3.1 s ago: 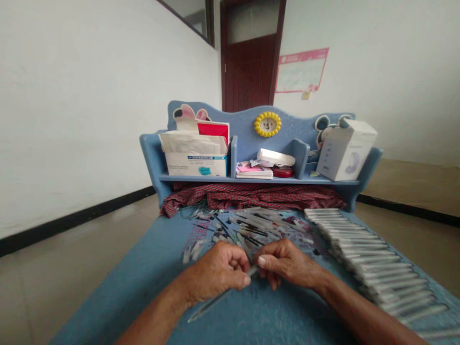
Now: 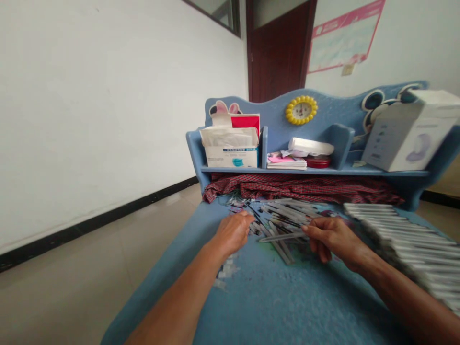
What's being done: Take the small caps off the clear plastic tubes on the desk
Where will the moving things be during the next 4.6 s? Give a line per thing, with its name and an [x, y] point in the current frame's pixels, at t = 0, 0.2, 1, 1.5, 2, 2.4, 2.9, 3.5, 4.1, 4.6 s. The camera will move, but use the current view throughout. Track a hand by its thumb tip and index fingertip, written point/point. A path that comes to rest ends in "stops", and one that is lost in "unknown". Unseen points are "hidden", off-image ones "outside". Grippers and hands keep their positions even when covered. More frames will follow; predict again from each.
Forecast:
clear plastic pen tube: [284, 237] [284, 234] [282, 227] [284, 223] [282, 227] [285, 224] [283, 224] [320, 223] [363, 200] [363, 199]
small translucent pen cap: hidden hidden [255, 226] [257, 223] [256, 221] [259, 220] [262, 219] hidden hidden hidden
right hand: [301, 227]/[313, 244] [302, 226]/[313, 241] [303, 222]/[312, 237] [307, 221]/[315, 236] [298, 238]/[303, 247] [293, 236]/[299, 247] [293, 236]/[297, 245] [329, 226]/[327, 228] [378, 203]/[373, 203] [384, 201]/[378, 203]

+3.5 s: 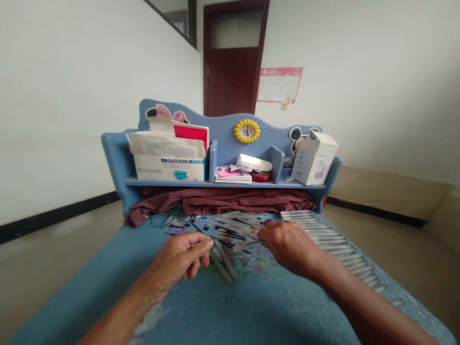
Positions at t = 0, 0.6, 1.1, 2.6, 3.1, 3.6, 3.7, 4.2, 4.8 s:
clear plastic pen tube: [257, 241] [293, 213] stops
clear plastic pen tube: hidden hidden hidden hidden hidden hidden [256, 222] [209, 236] [188, 229]
left hand: [216, 242]/[212, 256] [221, 259]/[217, 265] [220, 264]/[217, 269] [213, 261]/[211, 266] [214, 260]/[211, 265] [214, 262]/[212, 267] [214, 261]/[212, 266] [212, 241]/[214, 243] [197, 232]/[199, 234]
right hand: [268, 241]/[266, 244] [304, 214]/[301, 215] [306, 213]/[303, 214] [263, 229]/[264, 229] [267, 220]/[267, 219] [270, 227]/[266, 224] [269, 226]/[267, 223] [232, 244]/[234, 247] [253, 233]/[253, 236]

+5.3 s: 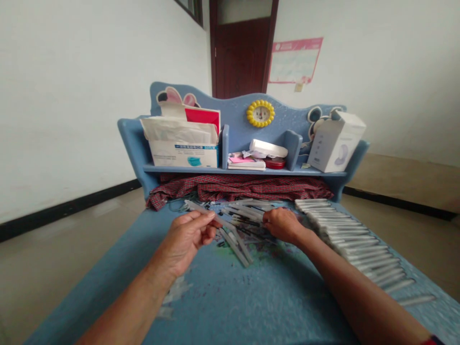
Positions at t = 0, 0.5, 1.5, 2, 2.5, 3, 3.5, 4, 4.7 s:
clear plastic pen tube: [208, 215] [209, 215] [215, 217] [213, 216] [202, 212] [189, 210] [187, 211] [181, 211] [194, 221]
thin pen refill: hidden hidden hidden [257, 223] [254, 224] [247, 229] [247, 232] [246, 236] [239, 236]
left hand: [216, 216]/[217, 221] [218, 218]/[219, 222] [221, 220]/[222, 224] [221, 220]/[222, 226] [212, 215]/[211, 217] [200, 211]/[198, 214] [196, 209]/[194, 214] [192, 209]/[189, 213] [213, 222]/[211, 224]
right hand: [268, 224]/[268, 226] [274, 221]/[271, 223] [267, 215]/[268, 215] [273, 230]/[272, 231] [268, 232]/[268, 235] [261, 241]/[263, 243] [260, 242]/[263, 243] [260, 246]/[263, 246] [253, 248]/[257, 251]

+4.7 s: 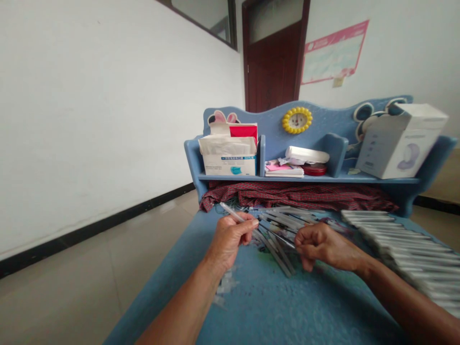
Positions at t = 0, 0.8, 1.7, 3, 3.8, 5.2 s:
clear plastic pen tube: [241, 220] [238, 219] [240, 220] [239, 219] [240, 220] [222, 208]
left hand: [257, 222]/[255, 224] [250, 213]/[254, 221] [255, 224]/[257, 226] [257, 226]/[255, 223] [258, 227]/[255, 222] [235, 211]/[235, 207]

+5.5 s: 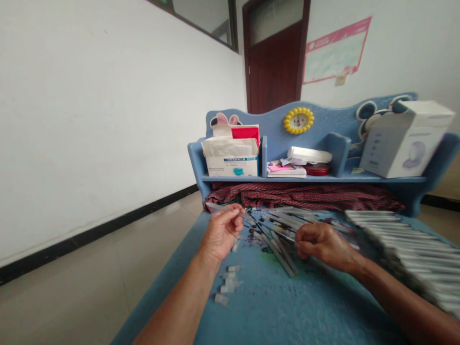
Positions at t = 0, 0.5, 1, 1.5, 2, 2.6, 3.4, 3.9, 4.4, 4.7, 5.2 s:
clear plastic pen tube: [227, 210] [234, 213] [228, 210] [235, 209] [238, 210] [234, 211] [239, 213] [265, 228] [246, 215] [243, 216] [241, 216]
thin pen refill: [282, 235] [281, 237] [301, 232] [301, 229] [300, 229] [286, 234] [283, 233] [281, 238] hidden hidden hidden
left hand: [240, 212]/[241, 209] [249, 217]/[248, 213] [241, 213]/[240, 208] [247, 216]/[246, 210] [248, 216]/[247, 212] [244, 214]/[243, 213] [250, 215]/[248, 215] [274, 230]/[274, 234] [253, 214]/[254, 216] stops
right hand: [297, 247]/[301, 252] [298, 250]/[301, 254] [320, 238]/[321, 245] [318, 234]/[320, 237] [321, 234]/[321, 239] [310, 248]/[314, 254] [306, 243]/[308, 250] [290, 246]/[296, 250] [287, 251]/[283, 251] [284, 250]/[281, 251] [269, 251]/[271, 251]

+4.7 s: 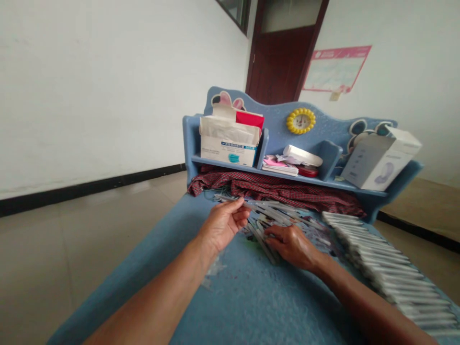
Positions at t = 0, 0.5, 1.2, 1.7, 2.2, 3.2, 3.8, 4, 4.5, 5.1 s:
clear plastic pen tube: [236, 202] [233, 202] [248, 213] [248, 214] [250, 215] [249, 211] stops
small pen tip: hidden [251, 236] [268, 230] [267, 232] [267, 230] [265, 230] [266, 229] [266, 230] [272, 225] [271, 228]
left hand: [244, 200]/[245, 204] [243, 202]/[244, 204] [256, 214]/[254, 218] [259, 217]/[256, 221] [259, 216]/[256, 221] [260, 215]/[256, 218] [261, 215]/[257, 219] [261, 216]/[258, 219] [263, 218]/[262, 216] [262, 217]/[262, 216]
right hand: [270, 241]/[265, 241] [254, 240]/[255, 241] [271, 233]/[269, 238] [270, 236]/[267, 240] [268, 229]/[268, 241] [267, 229]/[269, 236] [267, 228]/[269, 239] [266, 229]/[270, 239] [273, 224]/[269, 241] [273, 228]/[273, 236]

